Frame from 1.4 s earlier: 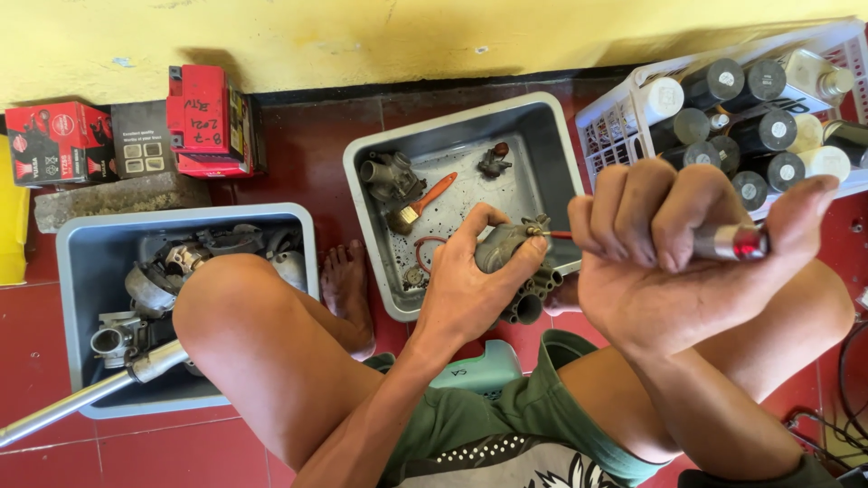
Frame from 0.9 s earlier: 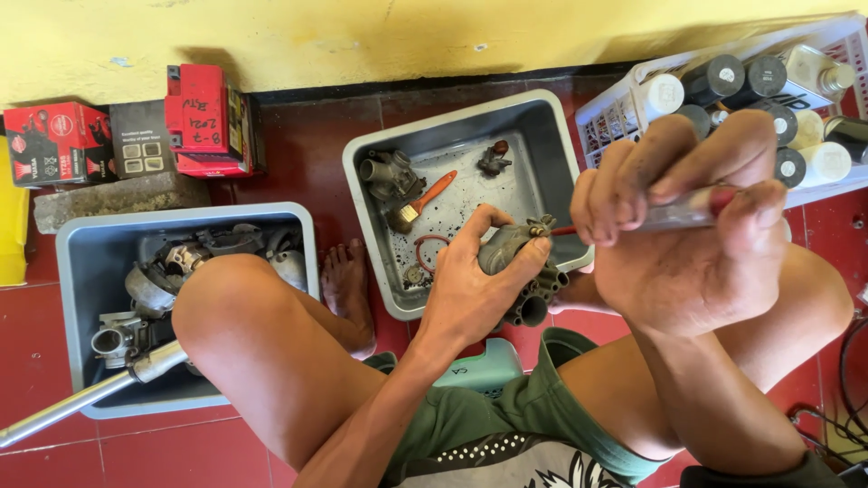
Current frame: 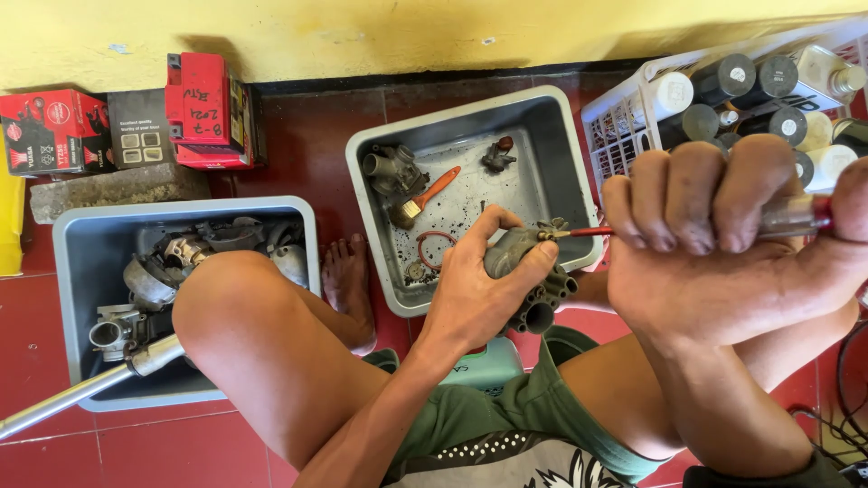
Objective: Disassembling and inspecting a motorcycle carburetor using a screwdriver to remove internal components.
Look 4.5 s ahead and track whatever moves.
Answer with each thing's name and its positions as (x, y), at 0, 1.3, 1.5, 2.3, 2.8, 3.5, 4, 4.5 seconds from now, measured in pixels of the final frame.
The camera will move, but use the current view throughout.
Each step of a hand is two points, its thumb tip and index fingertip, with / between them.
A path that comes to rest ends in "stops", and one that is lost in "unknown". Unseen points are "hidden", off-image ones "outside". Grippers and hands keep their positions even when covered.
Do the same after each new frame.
grey metal carburetor body: (529, 275) (529, 269) (532, 270) (533, 275) (532, 276) (494, 246) (487, 243) (468, 240)
screwdriver with clear handle and red cap: (712, 222) (695, 221) (711, 236) (702, 210) (713, 216) (557, 234) (663, 276) (572, 323)
small brass needle screw: (548, 235) (547, 232) (553, 231) (555, 240) (550, 241) (508, 215) (554, 234) (479, 267)
left hand: (551, 246)/(523, 253) (546, 244)/(522, 245) (548, 245)/(523, 244) (550, 250)/(527, 248) (551, 253)/(528, 245) (490, 218)/(483, 216) (438, 205)/(469, 210) (413, 201)/(448, 205)
right hand: (858, 176)/(734, 243) (843, 142)/(722, 257) outside/(717, 269) (862, 145)/(746, 185) (857, 166)/(743, 215) (515, 221)/(537, 225) (576, 245)/(575, 230) (494, 274)/(503, 281)

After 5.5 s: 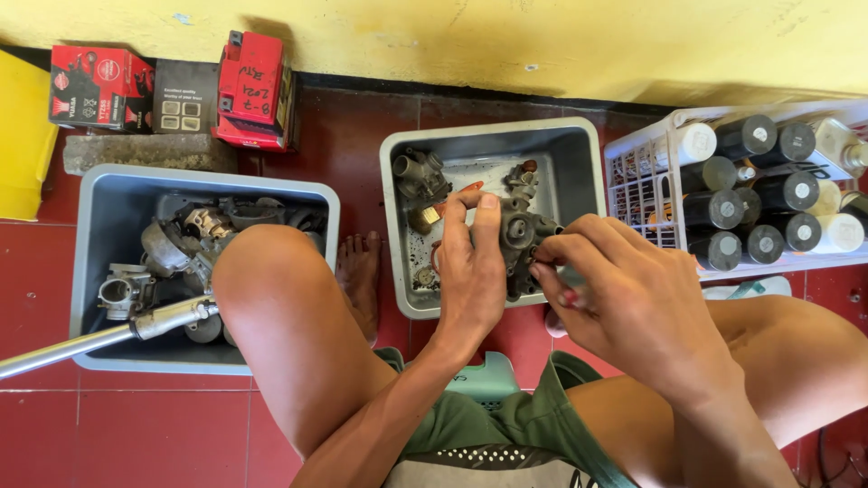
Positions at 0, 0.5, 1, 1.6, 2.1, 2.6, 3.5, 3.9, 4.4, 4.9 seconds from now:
grey metal carburetor body: (521, 240) (521, 241) (521, 237) (516, 236) (517, 234) (502, 234) (500, 239) stops
screwdriver with clear handle and red cap: (575, 297) (583, 299) (556, 295) (602, 334) (585, 323) (599, 330) (572, 308) (599, 273) (610, 307) (609, 294)
left hand: (486, 199)/(494, 215) (483, 201)/(495, 211) (486, 199)/(491, 208) (467, 194)/(485, 210) (472, 195)/(485, 208) (451, 213)/(464, 197) (450, 228)/(467, 207) (450, 222)/(468, 206) (440, 232)/(463, 204) (446, 232)/(471, 207)
right hand: (539, 266)/(549, 256) (556, 266)/(547, 259) (538, 259)/(538, 256) (555, 302)/(546, 288) (544, 297)/(545, 276) (545, 308)/(570, 300) (530, 282)/(535, 246) (544, 267)/(543, 253) (533, 307)/(539, 272) (528, 303)/(546, 255)

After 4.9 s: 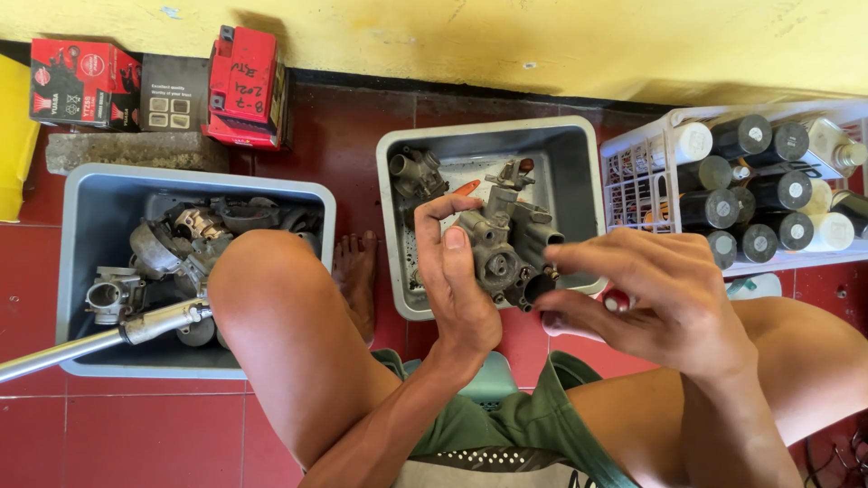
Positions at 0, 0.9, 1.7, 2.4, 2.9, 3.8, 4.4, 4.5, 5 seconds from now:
grey metal carburetor body: (507, 248) (508, 246) (511, 247) (524, 250) (521, 249) (511, 259) (533, 276) (534, 276) (527, 269)
screwdriver with clear handle and red cap: (617, 298) (581, 297) (625, 298) (637, 283) (589, 285) (687, 301) (678, 319) (670, 313) (659, 358)
small brass needle screw: (551, 274) hidden (568, 255) (571, 262) (580, 259) (598, 254) (580, 262) (574, 256) (555, 274)
left hand: (452, 235)/(475, 208) (454, 234)/(474, 208) (459, 228)/(479, 212) (476, 228)/(491, 211) (468, 224)/(485, 210) (464, 219)/(495, 218) (489, 241)/(522, 234) (489, 241)/(523, 234) (483, 232)/(513, 226)
right hand: (534, 307)/(553, 259) (539, 271)/(567, 277) (560, 297)/(596, 254) (564, 306)/(593, 223) (555, 254)/(604, 286) (613, 252)/(631, 249) (596, 265)/(618, 266) (591, 260)/(614, 270) (569, 287)/(596, 300)

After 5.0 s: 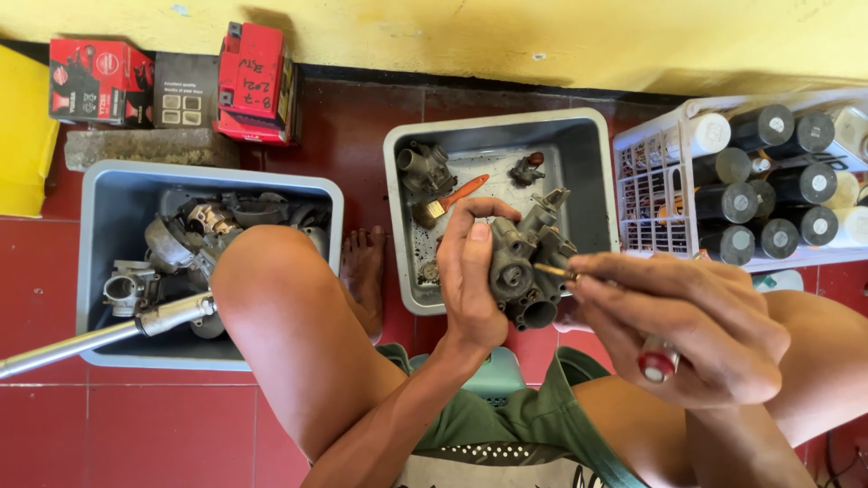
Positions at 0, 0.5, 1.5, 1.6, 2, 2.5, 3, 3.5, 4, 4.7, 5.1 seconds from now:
grey metal carburetor body: (526, 266) (528, 259) (534, 254) (537, 254) (540, 257) (538, 259) (546, 271) (537, 254) (545, 260) stops
screwdriver with clear handle and red cap: (658, 358) (616, 369) (597, 305) (605, 318) (657, 310) (619, 275) (658, 285) (585, 266) (594, 262) (598, 264) (765, 263)
small brass needle screw: (553, 271) (528, 283) (548, 280) (551, 274) (567, 250) (568, 255) (570, 259) hidden hidden (571, 249) hidden
left hand: (481, 228)/(514, 222) (481, 222)/(508, 221) (497, 224)/(513, 219) (500, 227)/(516, 219) (501, 227)/(518, 219) (513, 248)/(520, 218) (506, 251)/(529, 225) (495, 229)/(519, 219) (503, 230)/(525, 224) (509, 233)/(523, 221) (500, 226)/(523, 221)
right hand: (568, 284)/(594, 298) (551, 305)/(554, 302) (537, 289)/(556, 271) (556, 301)/(555, 278) (564, 280)/(598, 258) (556, 263)/(597, 285) (584, 266)/(580, 258) (574, 233)/(581, 241) (567, 238)/(603, 270) (567, 258)/(589, 252) (729, 214)/(690, 194)

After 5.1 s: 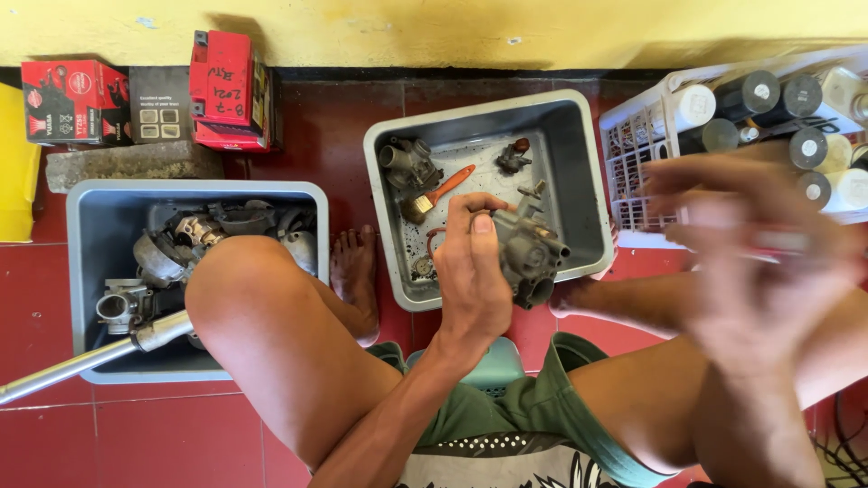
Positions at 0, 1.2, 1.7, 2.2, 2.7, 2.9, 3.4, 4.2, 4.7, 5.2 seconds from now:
grey metal carburetor body: (526, 249) (547, 295) (546, 293) (546, 293) (561, 324) (558, 333) (554, 304) (545, 298) (544, 301) (527, 252)
screwdriver with clear handle and red cap: (739, 240) (708, 229) (697, 235) (684, 248) (720, 295) (711, 309) (708, 260) (681, 239) (709, 268) (664, 207)
small brass needle screw: hidden (569, 255) (570, 253) (568, 251) (578, 255) (583, 257) (595, 263) (583, 263) (576, 264) (546, 216)
left hand: (478, 220)/(503, 213) (555, 260)/(560, 256) (559, 263)/(560, 261) (565, 264)/(560, 262) (594, 305)/(590, 300) (590, 308)/(586, 310) (578, 283)/(566, 286) (565, 268)/(550, 279) (571, 284)/(558, 278) (555, 242)/(533, 234)
right hand: (699, 193)/(664, 175) (708, 240)/(741, 202) (683, 249)/(730, 205) (643, 275)/(693, 229) (687, 311)/(694, 297) (762, 326)/(654, 360) (810, 256)/(686, 275) (743, 178)/(715, 244) (827, 225)/(765, 287) (753, 160)/(721, 215)

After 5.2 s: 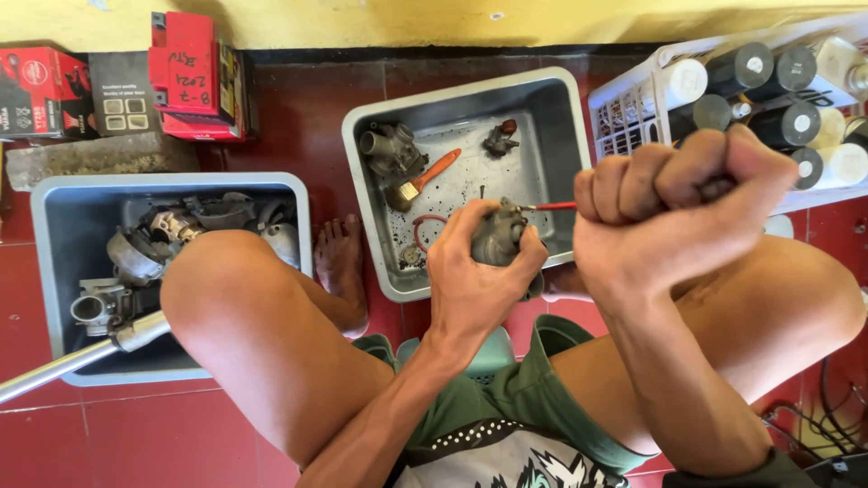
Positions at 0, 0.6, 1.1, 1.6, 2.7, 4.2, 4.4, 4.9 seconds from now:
grey metal carburetor body: (502, 244) (510, 231) (500, 367) (487, 480) (394, 126) (523, 222) stops
screwdriver with clear handle and red cap: (637, 197) (792, 129) hidden hidden hidden (681, 333) (659, 337) (711, 293)
small brass needle screw: (515, 209) hidden hidden hidden hidden (531, 197) stops
left hand: (530, 233)/(508, 225) (518, 205)/(505, 197) (408, 364)/(494, 298) unknown
right hand: (728, 146)/(696, 204) outside unknown

